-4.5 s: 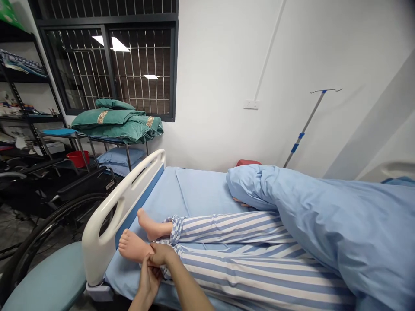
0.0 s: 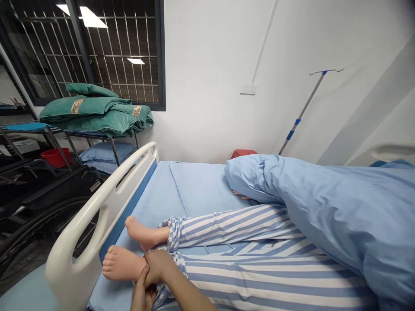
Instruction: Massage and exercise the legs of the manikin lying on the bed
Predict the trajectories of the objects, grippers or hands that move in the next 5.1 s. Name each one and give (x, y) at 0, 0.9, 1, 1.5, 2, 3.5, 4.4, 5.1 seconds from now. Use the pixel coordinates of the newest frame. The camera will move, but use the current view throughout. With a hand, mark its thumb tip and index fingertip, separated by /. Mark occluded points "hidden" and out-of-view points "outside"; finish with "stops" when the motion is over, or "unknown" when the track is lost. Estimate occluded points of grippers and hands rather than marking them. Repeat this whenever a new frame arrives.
manikin leg in striped pajamas: (232, 283) (225, 277) stops
left hand: (150, 267)/(151, 264) (130, 252)/(130, 254) (128, 236)/(129, 234) (135, 218)/(133, 218) (134, 218)/(133, 218) (133, 217)/(133, 220) (133, 216)/(132, 219) (138, 218)/(136, 220)
right hand: (145, 279)/(147, 266) (147, 256)/(146, 240) (148, 254)/(147, 235) (142, 248)/(150, 231) stops

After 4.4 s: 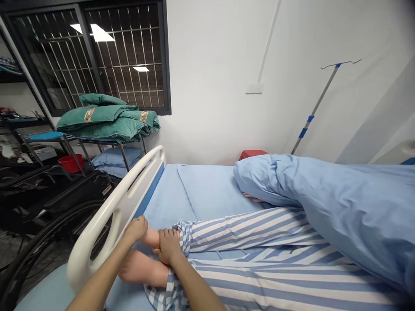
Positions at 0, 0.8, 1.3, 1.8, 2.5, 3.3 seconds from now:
left hand: (145, 220)/(143, 222) (149, 221)/(148, 224) (146, 220)/(146, 220) (131, 249)/(133, 238) (135, 246)/(134, 250) (129, 253)/(123, 254)
right hand: (155, 251)/(160, 235) (155, 250)/(160, 234) (154, 252)/(160, 234) (153, 259)/(156, 243) (150, 290)/(153, 258) (150, 291)/(152, 258)

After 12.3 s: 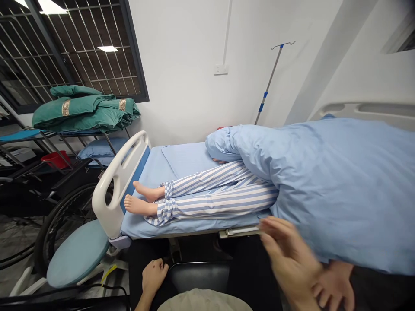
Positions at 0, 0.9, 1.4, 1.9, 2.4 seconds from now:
left hand: (164, 264)/(163, 272) (136, 210)/(133, 213) (157, 190)/(155, 192) unknown

